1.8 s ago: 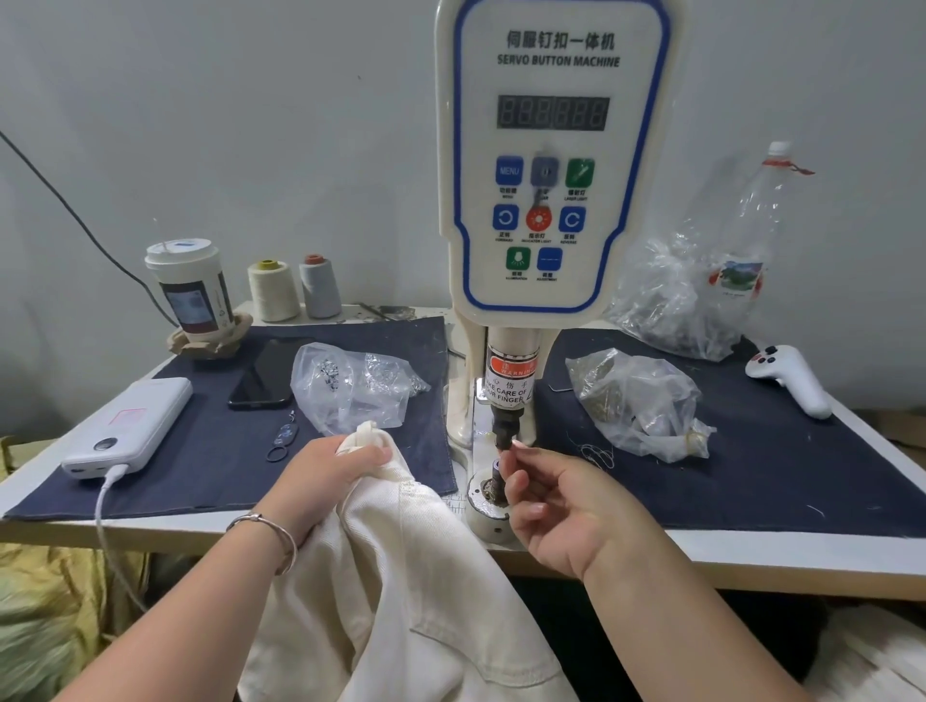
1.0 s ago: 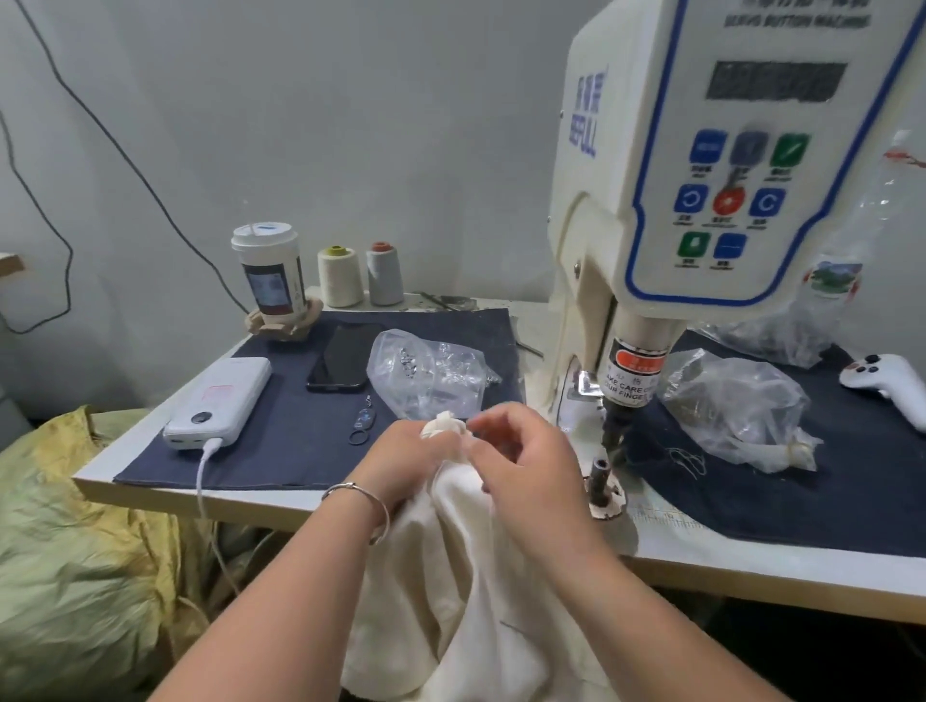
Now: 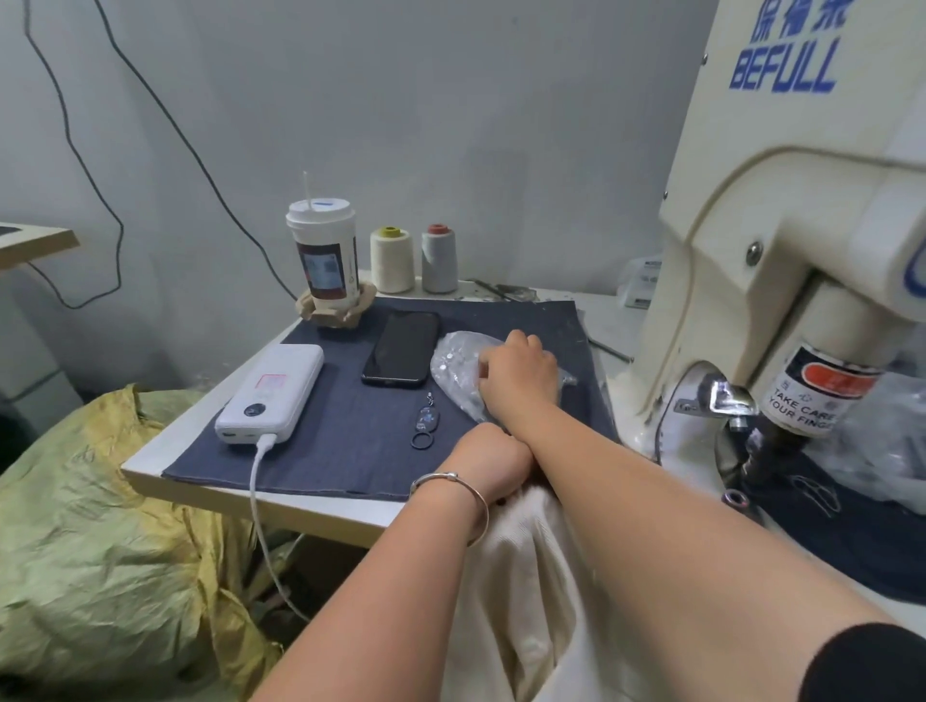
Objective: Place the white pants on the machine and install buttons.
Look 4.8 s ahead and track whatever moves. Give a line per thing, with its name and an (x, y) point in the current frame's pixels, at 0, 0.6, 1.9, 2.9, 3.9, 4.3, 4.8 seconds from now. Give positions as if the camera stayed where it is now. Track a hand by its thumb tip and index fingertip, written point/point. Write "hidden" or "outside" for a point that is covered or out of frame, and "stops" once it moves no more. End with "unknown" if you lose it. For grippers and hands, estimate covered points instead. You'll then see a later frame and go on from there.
white pants: (528, 601) (527, 606) (527, 603) (540, 601) (570, 637) (572, 640) outside
small metal button stud: hidden hidden (495, 366) hidden (752, 489) (741, 491) (766, 511)
left hand: (508, 443)/(518, 467) (509, 451)/(511, 465) (524, 454)/(524, 469) (523, 445)/(526, 465) (567, 452)/(537, 465) (563, 447)/(533, 462) (623, 494)/(590, 521)
right hand: (492, 359)/(486, 361) (491, 362)/(482, 368) (515, 363)/(505, 361) (504, 342)/(502, 351) (751, 487)/(754, 492) (740, 491)/(745, 485) (836, 523)/(832, 518)

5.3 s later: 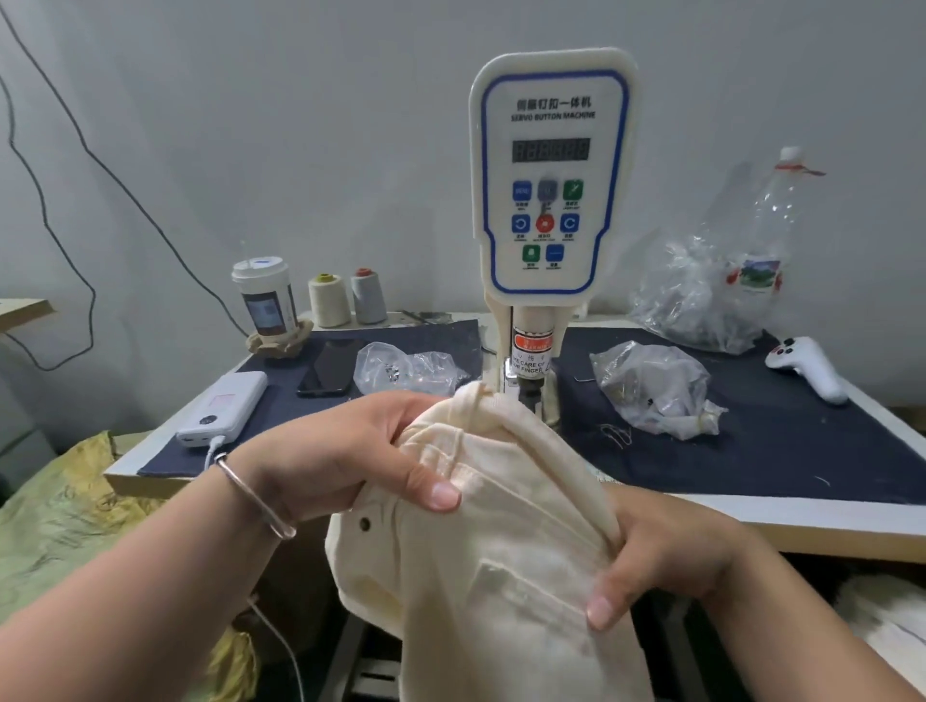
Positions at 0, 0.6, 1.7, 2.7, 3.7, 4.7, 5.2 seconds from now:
white pants: (492, 557) (556, 544) (538, 536) (533, 534) (532, 543) (510, 549) (488, 578)
left hand: (446, 504)/(500, 460) (491, 457)/(501, 476) (485, 404)/(461, 430) (474, 411)/(471, 427) (469, 421)/(456, 442) (449, 459)/(499, 438) (482, 502)/(496, 514)
right hand: (595, 623)/(519, 560) (571, 417)/(552, 425) (580, 393)/(598, 420) (582, 397)/(600, 419) (557, 431)/(573, 456) (470, 413)/(473, 401) (551, 567)/(532, 497)

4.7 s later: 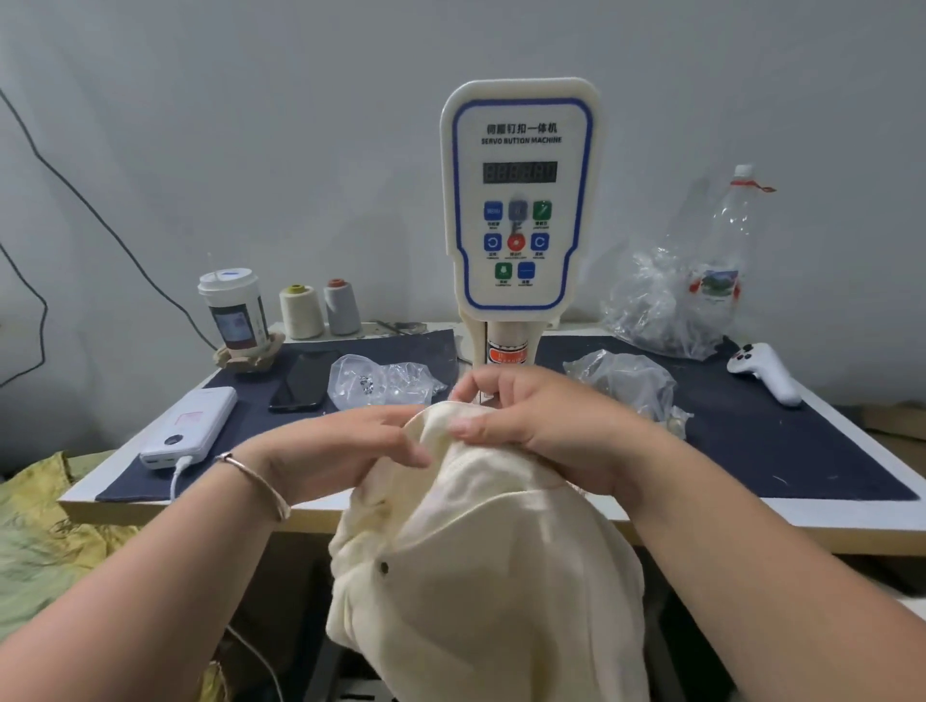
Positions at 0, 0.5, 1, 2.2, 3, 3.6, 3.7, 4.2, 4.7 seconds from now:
white pants: (489, 564) (468, 595) hidden outside (422, 526) (423, 539) stops
left hand: (427, 476)/(476, 453) (460, 518)/(475, 530) unknown
right hand: (447, 430)/(450, 418) (529, 581)/(510, 511) unknown

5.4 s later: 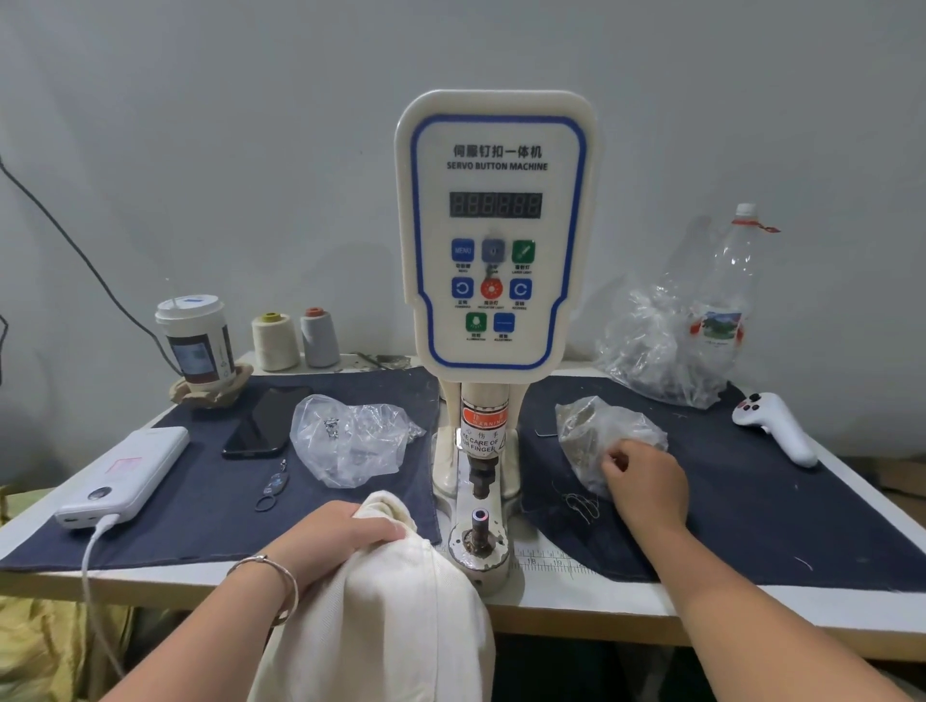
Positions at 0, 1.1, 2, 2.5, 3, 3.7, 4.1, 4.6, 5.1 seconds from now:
white pants: (388, 615) (377, 641) (377, 638) (369, 655) (356, 631) (362, 636) (363, 678) (374, 671) (379, 654)
left hand: (405, 535)/(407, 539) (406, 533)/(401, 542) (403, 534)/(403, 541) (388, 527)/(384, 545) (387, 529)/(380, 550) (395, 527)/(377, 553) (364, 537)/(377, 510) (406, 538)/(407, 542) (407, 533)/(401, 544)
right hand: (611, 454)/(611, 467) (480, 503)/(483, 487) (507, 513)/(501, 480) (355, 468)/(335, 458) (359, 430)/(364, 414) (357, 415)/(359, 404) (303, 437)/(311, 445) (623, 523)/(631, 531) (612, 545)/(611, 547)

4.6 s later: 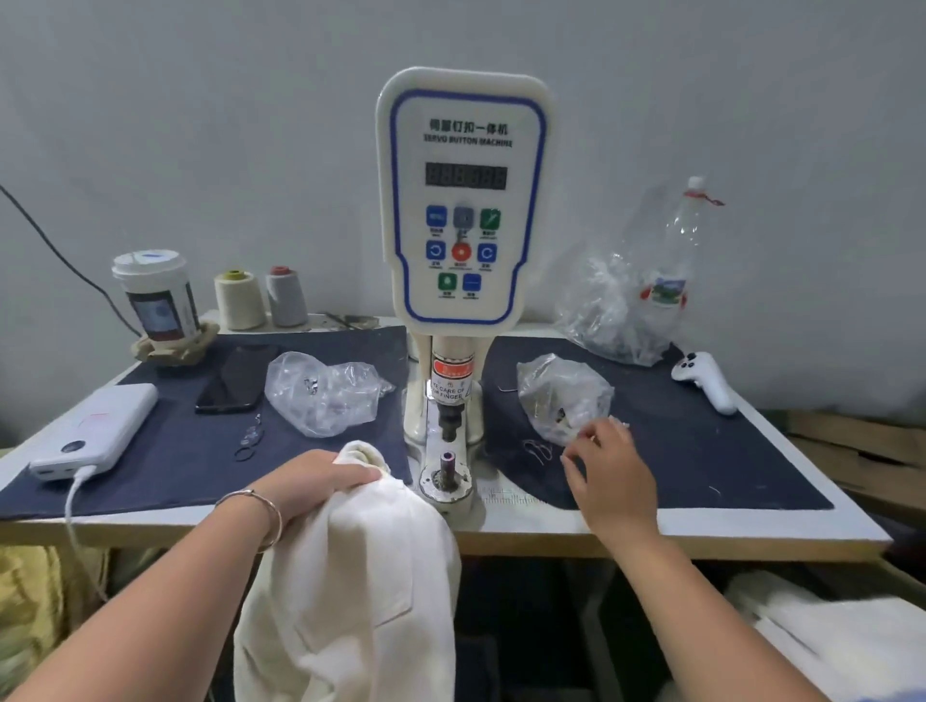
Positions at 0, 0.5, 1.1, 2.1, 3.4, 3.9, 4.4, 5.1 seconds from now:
white pants: (354, 586) (358, 575) (356, 594) (356, 595) (402, 652) (437, 587) (437, 550) (431, 558)
small metal button stud: hidden (553, 478) (551, 473) (445, 449) hidden hidden hidden hidden
left hand: (380, 477)/(381, 482) (381, 474)/(375, 485) (382, 475)/(375, 484) (378, 473)/(376, 479) (426, 546)/(425, 571) (410, 509)/(411, 510) (399, 438)/(406, 454) (402, 437)/(380, 470)
right hand: (571, 462)/(577, 469) (561, 481)/(560, 483) (547, 472)/(548, 476) (445, 446)/(448, 449) (483, 619)/(425, 576) (488, 490)/(467, 485) (481, 444)/(468, 443) (481, 426)/(487, 443)

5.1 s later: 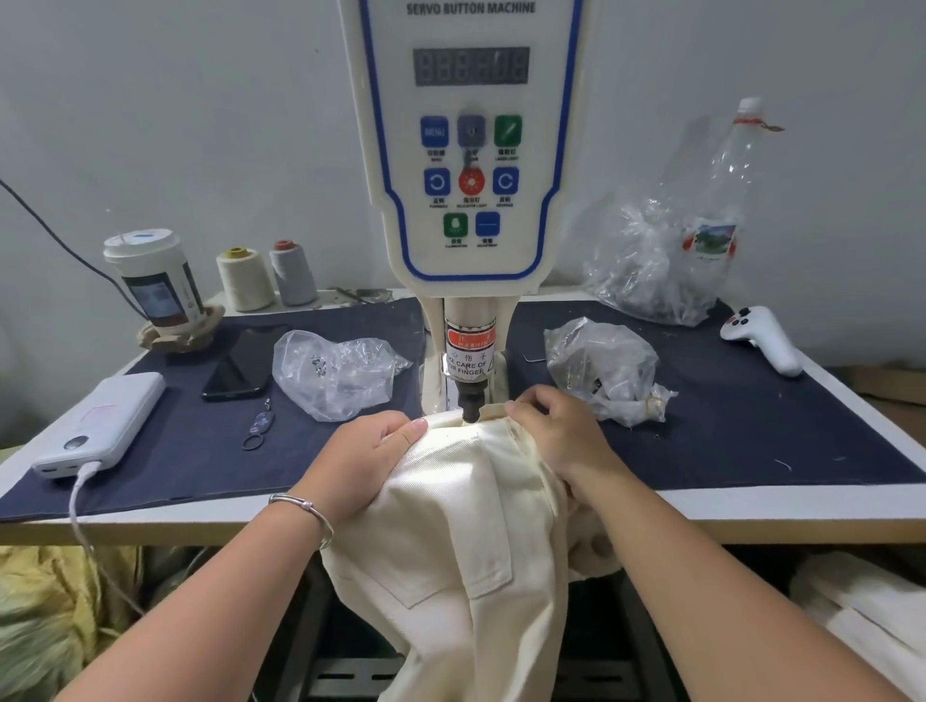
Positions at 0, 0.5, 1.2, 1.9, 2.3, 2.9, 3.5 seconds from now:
white pants: (460, 550) (464, 558) (463, 551) (468, 552) (475, 566) (470, 564) (499, 701)
small metal button cap: hidden hidden hidden (473, 437) (489, 452) (484, 444) hidden
left hand: (421, 418)/(398, 456) (427, 423)/(412, 454) (423, 425)/(411, 454) (425, 425)/(411, 457) (440, 435)/(399, 476) (431, 418)/(406, 446) (447, 513)/(429, 567)
right hand: (509, 402)/(516, 421) (518, 417)/(523, 432) (522, 416)/(538, 432) (526, 420)/(534, 434) (542, 436)/(562, 456) (538, 423)/(532, 429) (572, 646)/(568, 617)

